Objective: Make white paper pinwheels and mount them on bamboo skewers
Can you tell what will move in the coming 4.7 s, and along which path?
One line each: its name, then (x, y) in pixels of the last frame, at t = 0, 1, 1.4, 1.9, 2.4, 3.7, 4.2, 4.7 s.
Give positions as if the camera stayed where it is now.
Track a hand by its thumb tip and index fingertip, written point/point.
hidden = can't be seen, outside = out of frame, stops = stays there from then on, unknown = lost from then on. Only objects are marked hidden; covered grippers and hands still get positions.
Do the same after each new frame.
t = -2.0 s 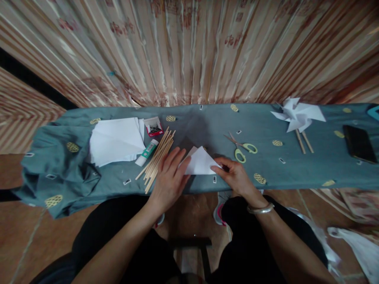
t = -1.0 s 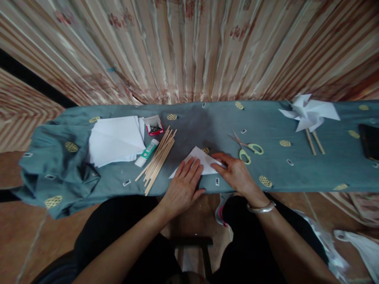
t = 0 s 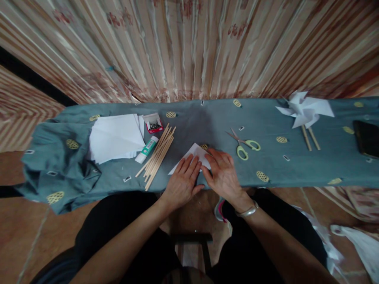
creased white paper square: (196, 158) (197, 161) (197, 161) (194, 159) (189, 160) (189, 161) (197, 147) (193, 138)
left hand: (205, 187)/(201, 164) (175, 197)/(174, 175) (173, 197)/(173, 177) (172, 197)/(172, 178) (170, 190)/(170, 172) (174, 176)/(173, 154) (180, 155)/(184, 159) (179, 140)/(177, 143)
right hand: (203, 166)/(203, 156) (225, 166)/(221, 156) (229, 166)/(221, 155) (212, 157)/(209, 152) (208, 157)/(204, 154) (199, 153)/(195, 149) (219, 162)/(208, 157) (212, 164)/(204, 162)

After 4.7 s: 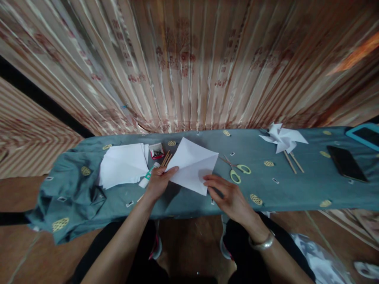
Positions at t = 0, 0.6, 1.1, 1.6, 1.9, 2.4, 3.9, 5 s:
creased white paper square: (191, 165) (193, 156) (189, 153) (185, 148) (178, 143) (171, 139) (179, 145) (181, 147)
green-handled scissors: (235, 169) (235, 169) (234, 168) (234, 170) (217, 173) (204, 180) stops
left hand: (179, 167)/(178, 168) (179, 162)/(179, 162) (176, 160)/(177, 161) (171, 156)/(173, 156) (165, 151)/(167, 153) (159, 149)/(160, 154) (166, 153)/(167, 155) (168, 155)/(168, 155)
right hand: (209, 188)/(201, 186) (220, 164)/(218, 162) (231, 166)/(231, 162) (236, 176)/(235, 169) (217, 179)/(217, 172) (201, 187)/(197, 179) stops

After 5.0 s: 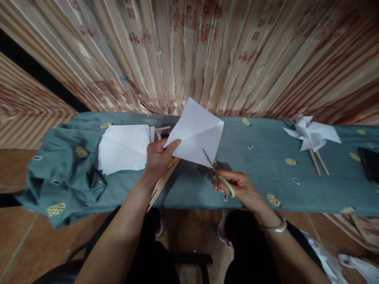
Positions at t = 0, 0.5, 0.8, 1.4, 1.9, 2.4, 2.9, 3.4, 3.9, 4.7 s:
creased white paper square: (196, 133) (196, 133) (199, 136) (200, 137) (201, 138) (202, 139) (201, 140) (201, 141) (197, 139) (202, 142)
left hand: (180, 141)/(180, 141) (181, 141)/(180, 144) (183, 144)/(183, 147) (184, 145)/(184, 147) (184, 146)/(186, 146) (186, 147)/(186, 150) (186, 148)/(186, 152) (186, 147)/(185, 152) (183, 146)/(184, 148) (187, 149)/(188, 151)
right hand: (216, 185)/(210, 175) (216, 185)/(209, 175) (216, 185)/(210, 175) (215, 184)/(210, 176) (215, 183)/(210, 172) (216, 183)/(211, 173) (215, 183)/(212, 174) (215, 183)/(212, 175) (226, 184)/(215, 184) (217, 185)/(214, 183)

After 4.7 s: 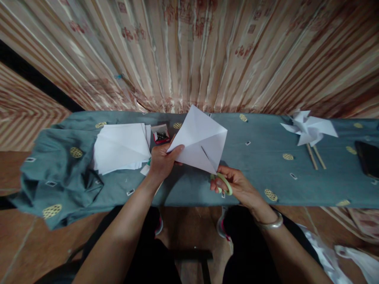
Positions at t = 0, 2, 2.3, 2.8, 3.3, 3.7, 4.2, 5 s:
creased white paper square: (198, 140) (211, 176) (209, 173) (209, 167) (196, 143) (175, 130) (178, 130) (180, 131)
green-handled scissors: (216, 171) (241, 157) (243, 156) (244, 152) (231, 141) (211, 162) (204, 176) (204, 176)
left hand: (183, 147)/(184, 149) (196, 172)/(192, 175) (193, 170)/(190, 172) (182, 152)/(189, 149) (206, 168)/(202, 159) (180, 145)/(176, 140) (181, 144)/(173, 133) (182, 146)/(176, 137)
right hand: (213, 182)/(211, 181) (233, 174)/(232, 158) (233, 170)/(234, 156) (231, 165)/(234, 155) (215, 149)/(221, 144) (204, 172)/(202, 164) (199, 187)/(196, 183) (199, 186)/(195, 182)

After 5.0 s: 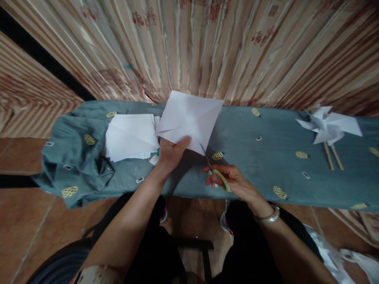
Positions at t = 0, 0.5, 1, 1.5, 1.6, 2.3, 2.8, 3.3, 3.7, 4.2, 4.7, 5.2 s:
creased white paper square: (190, 121) (191, 122) (191, 122) (191, 123) (190, 123) (190, 123) (190, 123) (190, 122) (189, 123) (193, 127) (195, 128) (196, 129)
left hand: (192, 137)/(185, 128) (192, 137)/(186, 128) (193, 137)/(187, 129) (193, 138)/(186, 129) (193, 138)/(186, 130) (192, 137)/(187, 130) (192, 138)/(188, 134) (191, 137)/(186, 131) (191, 137)/(185, 131) (194, 142)/(188, 133) stops

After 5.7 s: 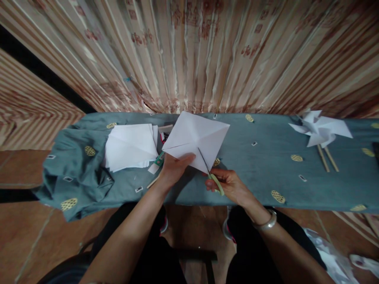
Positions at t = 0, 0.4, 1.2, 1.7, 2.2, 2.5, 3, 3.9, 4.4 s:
creased white paper square: (196, 140) (197, 141) (197, 141) (198, 142) (199, 141) (197, 142) (184, 135) (220, 149) (199, 139)
green-handled scissors: (210, 172) (210, 173) (210, 173) (211, 172) (211, 172) (210, 172) (231, 173) (250, 146) (237, 142)
left hand: (196, 154)/(190, 146) (197, 156)/(192, 147) (197, 157)/(192, 147) (197, 157)/(192, 147) (198, 156)/(193, 147) (198, 156)/(193, 145) (188, 149)/(183, 143) (198, 155)/(207, 150) (192, 142)/(189, 138)
right hand: (205, 183)/(204, 180) (204, 183)/(206, 182) (203, 184)/(200, 171) (203, 183)/(200, 170) (204, 183)/(201, 172) (204, 182)/(201, 170) (229, 182)/(223, 178) (237, 150)/(237, 148) (230, 144)/(229, 142)

